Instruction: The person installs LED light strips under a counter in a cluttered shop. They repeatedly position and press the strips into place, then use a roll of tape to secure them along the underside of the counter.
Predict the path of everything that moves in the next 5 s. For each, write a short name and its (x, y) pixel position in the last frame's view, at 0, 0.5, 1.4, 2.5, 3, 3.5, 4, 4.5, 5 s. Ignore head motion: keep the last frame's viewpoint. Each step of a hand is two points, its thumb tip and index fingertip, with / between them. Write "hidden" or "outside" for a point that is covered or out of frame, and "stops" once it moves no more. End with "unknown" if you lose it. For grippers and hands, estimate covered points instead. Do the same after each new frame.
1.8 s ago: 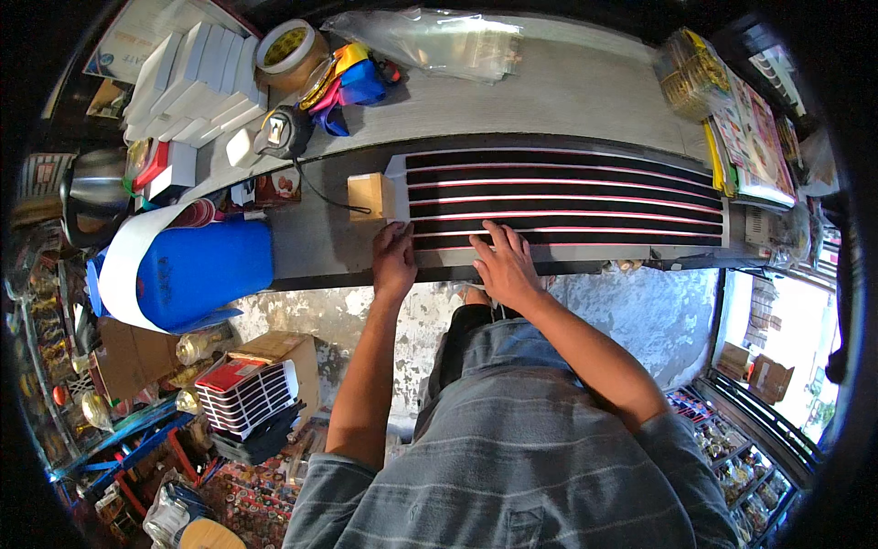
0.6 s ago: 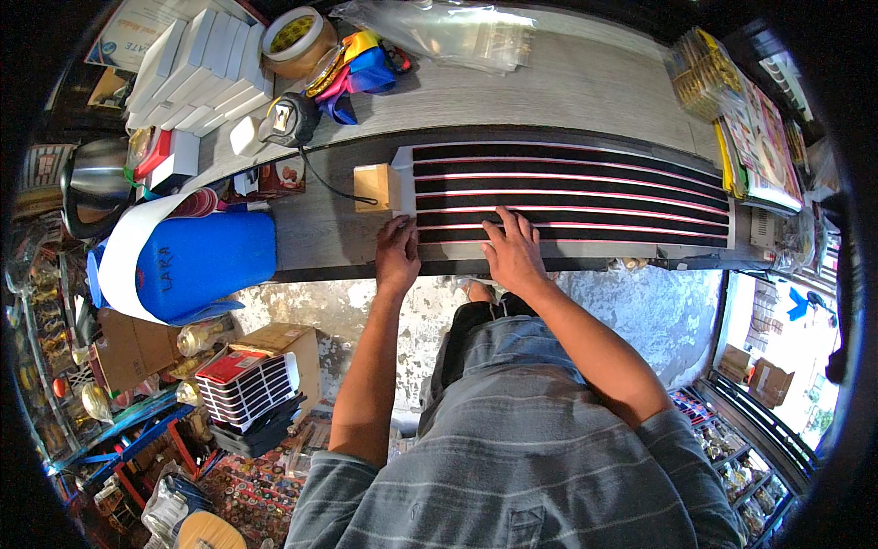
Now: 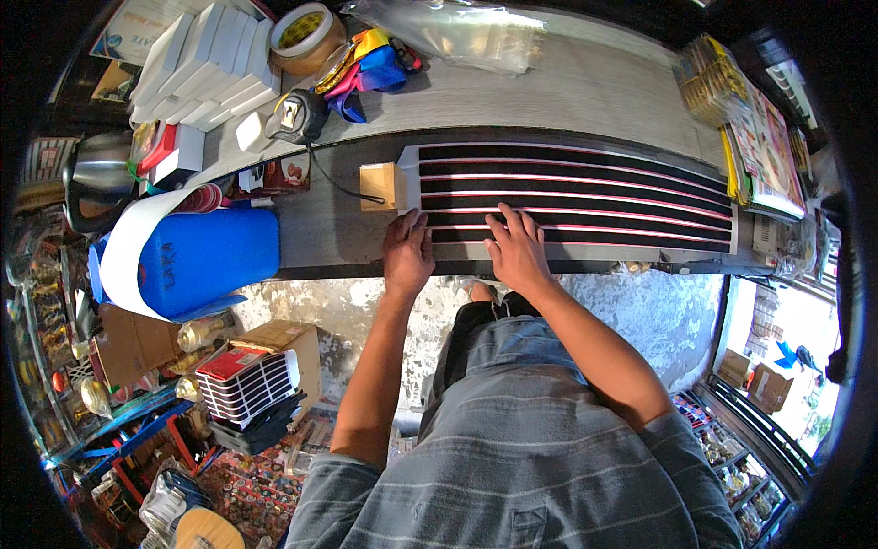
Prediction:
left hand: (426, 234)/(422, 216) (442, 233)/(429, 212) (457, 216)/(438, 194) (458, 210)/(438, 188) (456, 208)/(438, 187) (457, 190)/(439, 174) (457, 192)/(440, 173) (457, 193)/(440, 172) (458, 180)/(436, 162)
right hand: (490, 245)/(491, 219) (487, 236)/(490, 211) (493, 225)/(498, 199) (492, 215)/(497, 189) (492, 214)/(497, 188) (496, 198)/(501, 174) (495, 194)/(500, 171) unknown

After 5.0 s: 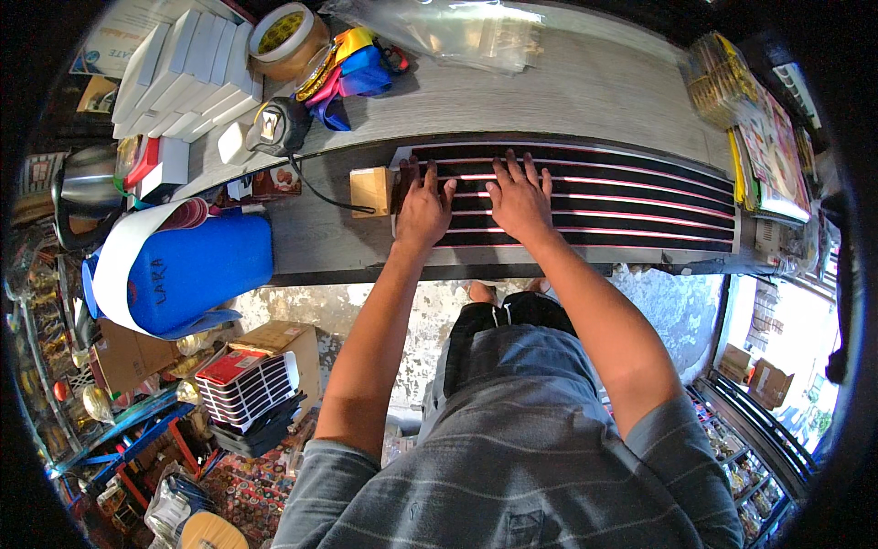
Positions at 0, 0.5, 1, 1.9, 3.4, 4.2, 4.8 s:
left hand: (453, 182)/(430, 163) (452, 177)/(430, 159) (450, 180)/(433, 171) (450, 180)/(429, 166) (427, 275)/(415, 251) (423, 256)/(412, 232) (422, 251)/(413, 229)
right hand: (492, 185)/(497, 161) (492, 180)/(501, 158) (489, 174)/(497, 149) (486, 178)/(494, 153) (580, 331)/(578, 326) (585, 342)/(586, 338) (591, 344)/(590, 346)

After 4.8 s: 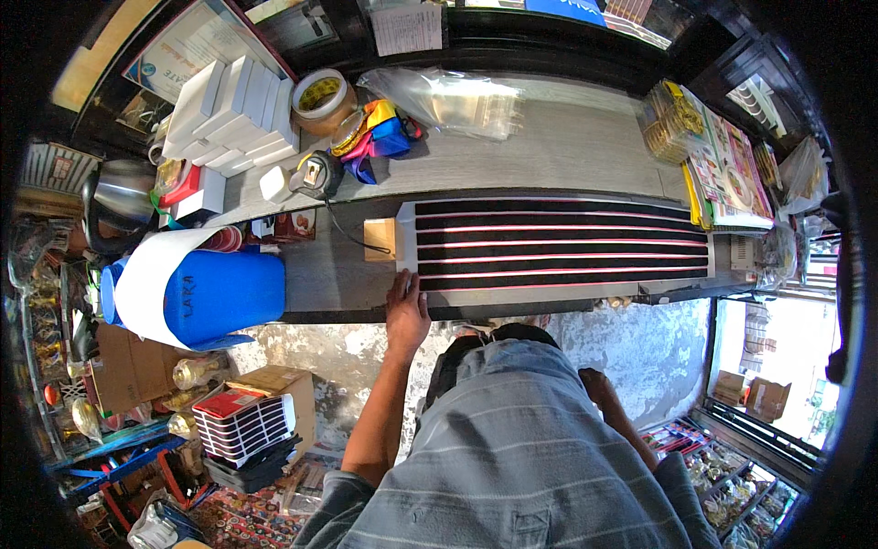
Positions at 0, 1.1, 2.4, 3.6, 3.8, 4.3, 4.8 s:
roll of narrow white tape: (735, 191) (735, 191) (735, 191) (735, 191) (735, 191) (730, 178) (710, 290)
left hand: (422, 295)/(414, 275) (425, 293)/(419, 273) (416, 303)/(421, 270) (384, 338)/(377, 311) (385, 333)/(373, 311) (420, 327)/(394, 311) (567, 312)/(556, 279)
right hand: (579, 377)/(579, 380) (574, 380)/(578, 375) (490, 295)/(493, 272) (645, 284)/(653, 280) (734, 210)/(744, 197) (717, 204)/(721, 185) (711, 337)/(717, 315)

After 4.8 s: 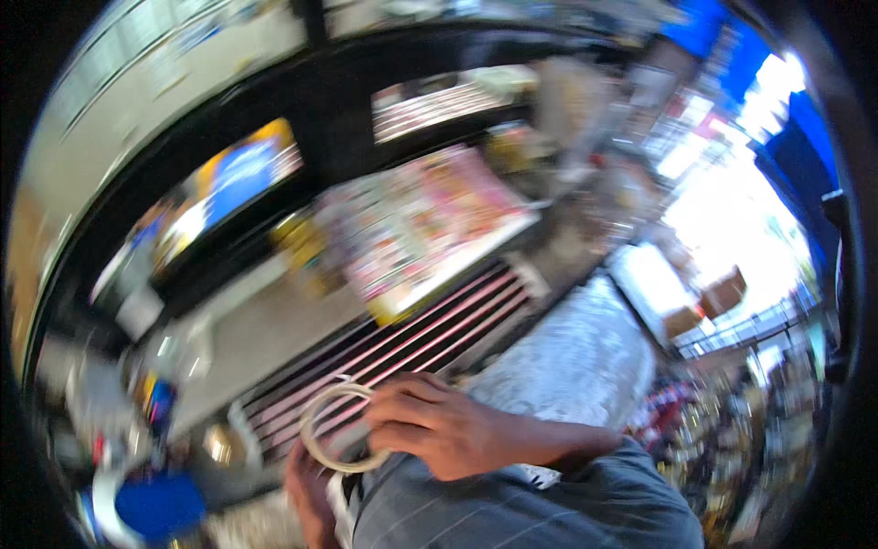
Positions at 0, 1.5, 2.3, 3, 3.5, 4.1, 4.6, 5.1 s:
roll of narrow white tape: (344, 427) (309, 488) (292, 505) (279, 506) (273, 495) (275, 494) (285, 500) (301, 496)
left hand: (296, 472)/(304, 441) (318, 499)/(312, 489) (311, 511)/(307, 506) (286, 509)/(299, 513) (279, 498)/(290, 501) (281, 496)/(293, 500) (280, 488)/(300, 505) (295, 484)/(315, 502)
right hand: (408, 450)/(380, 438) (340, 497)/(330, 493) (291, 495)/(290, 487) (257, 384)/(258, 378) (252, 388)/(250, 387) (249, 391)/(250, 389) (243, 383)/(248, 370) (240, 389)/(242, 371)

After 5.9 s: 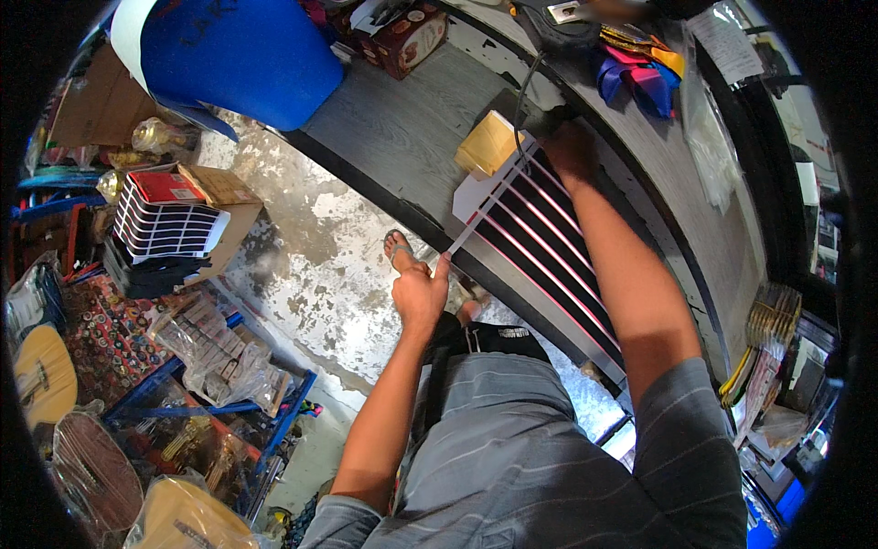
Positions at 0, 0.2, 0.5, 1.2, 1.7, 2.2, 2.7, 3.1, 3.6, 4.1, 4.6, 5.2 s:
roll of narrow white tape: (434, 270) (435, 268) (433, 266) (434, 265) (493, 298) (358, 231) (388, 157) stops
length of white tape: (494, 199) (493, 198) (496, 192) (501, 184) stops
left hand: (449, 256)/(427, 286) (451, 252)/(431, 280) (448, 255)/(429, 282) (446, 257)/(435, 259) (519, 312)/(515, 296) (369, 248)/(354, 229) (411, 206)/(414, 189) (449, 222)/(456, 211) (458, 225)/(467, 213) (465, 222)/(472, 214) stops
right hand: (543, 132)/(554, 127) (531, 177)/(535, 177) (473, 228)/(476, 223) (469, 229)/(471, 219) (467, 226)/(469, 216) (509, 333)/(519, 331) (527, 286)/(531, 279) (509, 264)/(515, 254) (502, 253)/(510, 243) stops

